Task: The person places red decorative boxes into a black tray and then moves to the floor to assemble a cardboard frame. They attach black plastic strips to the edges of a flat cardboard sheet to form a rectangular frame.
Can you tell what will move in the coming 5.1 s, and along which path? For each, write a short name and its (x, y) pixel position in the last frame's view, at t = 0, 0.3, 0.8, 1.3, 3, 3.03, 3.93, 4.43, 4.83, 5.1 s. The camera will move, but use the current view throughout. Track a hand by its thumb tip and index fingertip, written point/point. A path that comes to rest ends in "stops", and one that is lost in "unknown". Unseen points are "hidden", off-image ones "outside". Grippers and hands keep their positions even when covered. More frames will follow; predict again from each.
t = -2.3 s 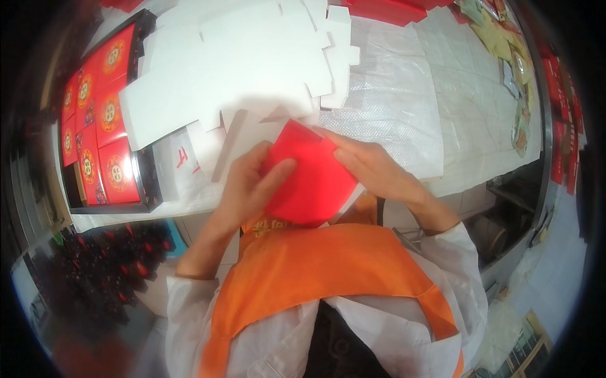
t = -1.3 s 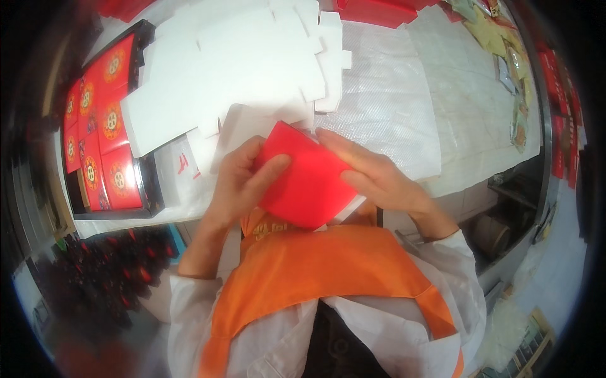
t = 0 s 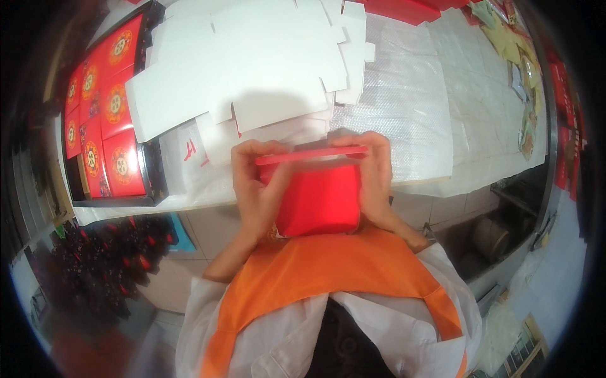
red decorative box: (317, 192) (319, 194) (317, 194) (311, 184) (311, 108) (314, 107) (297, 95) (311, 110) (325, 125) (347, 193)
left hand: (287, 161)/(266, 147) (292, 165)/(282, 150) (287, 170)/(282, 171) (278, 160)/(276, 162) (282, 97)/(259, 62) (282, 98)/(259, 65) (262, 105)/(222, 79) (272, 121)/(229, 92) (290, 144)/(249, 121) (311, 202)/(310, 176)
right hand: (361, 153)/(355, 142) (357, 157)/(349, 147) (349, 157)/(343, 156) (344, 143)/(329, 143) (459, 40)/(459, 27) (458, 46)/(458, 33) (461, 106)/(466, 90) (379, 101)/(365, 79) (379, 142)/(372, 106) (379, 173)/(363, 156)

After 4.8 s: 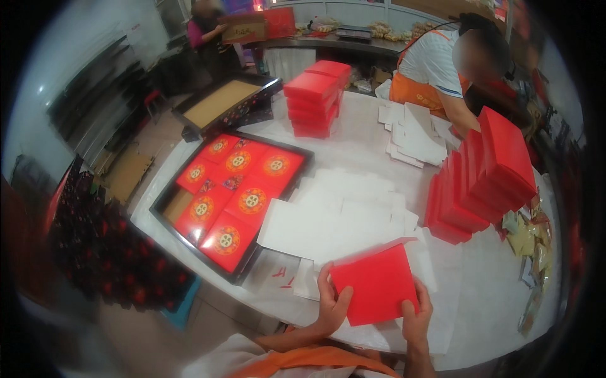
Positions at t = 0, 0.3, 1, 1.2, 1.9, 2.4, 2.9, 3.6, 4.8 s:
red decorative box: (375, 284) (367, 336) (353, 342) (352, 341) (349, 344) (367, 325) (275, 266) (174, 202) (174, 196)
left hand: (349, 288)/(332, 263) (340, 332)/(346, 317) (346, 321)/(340, 309) (348, 322)/(346, 312) (334, 319)/(335, 322) (341, 327)/(362, 322) (257, 302)/(269, 244) (176, 217)/(174, 196) (166, 196)/(159, 193)
right hand: (403, 303)/(407, 281) (394, 328)/(388, 314) (381, 329)/(388, 323) (378, 325)/(381, 320) (372, 332)/(371, 330) (409, 296)/(404, 295) (379, 243)/(371, 239) (371, 255)/(366, 255) (364, 258)/(360, 257)

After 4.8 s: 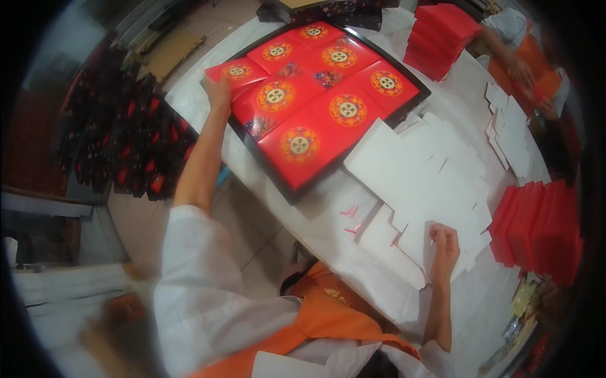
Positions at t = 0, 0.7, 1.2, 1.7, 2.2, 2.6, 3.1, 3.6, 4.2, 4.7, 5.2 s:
red decorative box: (236, 74) (238, 75) (238, 79) (236, 77) (237, 77) (193, 126) (174, 137) hidden hidden hidden hidden
black tray of red boxes: (311, 94) (311, 94) (311, 94) (311, 94) (309, 90) (268, 127) (256, 136) (58, 87) (83, 62) (101, 49) hidden
left hand: (226, 72)/(216, 68) (245, 89)/(241, 61) (250, 90)/(240, 67) (265, 76)/(253, 61) (265, 163)/(241, 151) (247, 218)/(235, 205) (244, 260)/(216, 233) (48, 215)/(50, 206) (60, 100)/(66, 100) (58, 109)/(60, 111) (246, 40)/(225, 17)
right hand: (441, 232)/(436, 229) (440, 236)/(436, 232) (439, 236)/(436, 231) (437, 235)/(434, 231) (440, 130)/(444, 120) (387, 102)/(387, 105) (375, 106)/(365, 95) outside (277, 126)/(269, 114) (273, 130)/(267, 118) (247, 136)/(244, 124)

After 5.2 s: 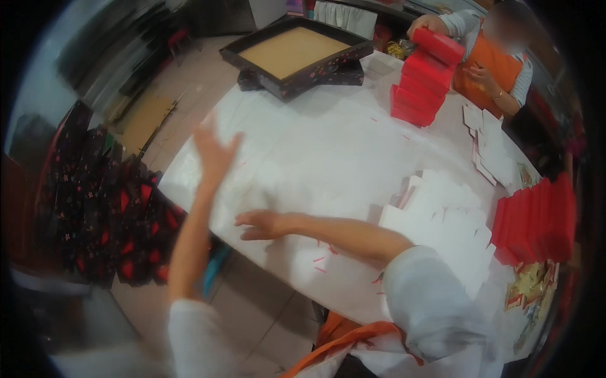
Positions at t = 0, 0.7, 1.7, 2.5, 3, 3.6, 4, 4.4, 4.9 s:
black tray with cardboard base: (294, 51) (297, 89) (270, 178) (267, 193) stops
black tray with cardboard base: (301, 77) (301, 77) (312, 78) (337, 85) stops
left hand: (223, 138)/(196, 115) (277, 156)/(269, 140) (294, 284)/(284, 275) (299, 283)/(289, 263) unknown
right hand: (249, 239)/(241, 225) (365, 180)/(360, 157) (336, 117)/(341, 112) (408, 164)/(401, 154) (548, 328)/(545, 326) unknown

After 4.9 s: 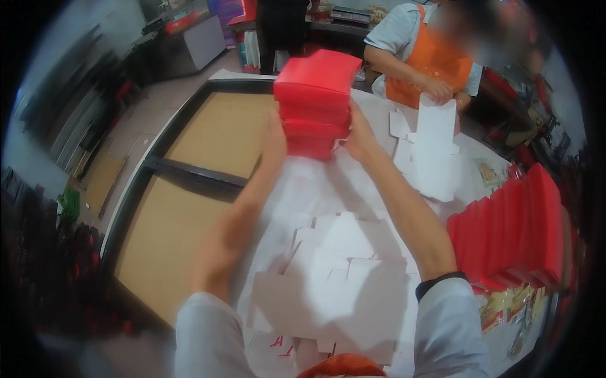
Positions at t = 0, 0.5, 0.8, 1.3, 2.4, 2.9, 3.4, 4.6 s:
red decorative box: (312, 83) (319, 179) (342, 292) (220, 277) (211, 212) (208, 212) (186, 222) (202, 227)
red decorative box: (312, 112) (314, 214) (298, 290) (377, 264) (379, 259) (339, 281) (344, 285) (310, 335)
red decorative box: (313, 129) (310, 245) (273, 298) (309, 311) stops
left hand: (272, 110)/(287, 110) (282, 245)/(278, 220) (289, 314)/(281, 288) (226, 297)/(204, 271) (201, 233)/(183, 221) (225, 218)/(200, 205) (174, 241)/(165, 218) (280, 342)/(261, 291)
right hand: (351, 95)/(334, 100) (367, 220)/(353, 198) (380, 306)/(371, 288) (402, 289)/(393, 278) (407, 287)/(395, 277) (380, 305)/(370, 287) (384, 307)/(374, 290) (367, 312)/(361, 276)

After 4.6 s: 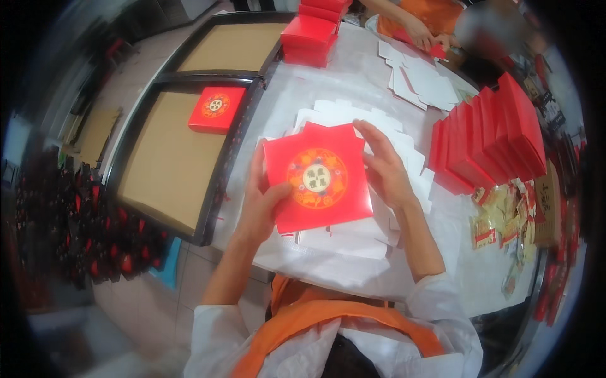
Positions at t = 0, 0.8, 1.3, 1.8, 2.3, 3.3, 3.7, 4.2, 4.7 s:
red decorative box: (317, 179) (208, 144) (193, 154) (197, 150) (197, 150) (197, 150) (198, 149) (202, 145) (202, 143)
red decorative box: (324, 129) (324, 129) (319, 162) (312, 174) (294, 181) (212, 205) (164, 205) (175, 196) (174, 199)
left hand: (289, 186)/(270, 146) (180, 169)/(167, 161) (185, 161)/(170, 157) (305, 207)/(302, 195) (256, 201)/(250, 190) (196, 221)/(177, 211) (156, 203)/(136, 198) (169, 201)/(146, 199) (174, 203)/(154, 200)
right hand: (368, 153)/(358, 127) (286, 167)/(291, 128) (341, 157)/(352, 127) (343, 171)/(345, 154) (340, 176)/(331, 148) (262, 186)/(261, 169) (219, 169)/(216, 150) (222, 171)/(218, 152) (223, 172)/(218, 155)

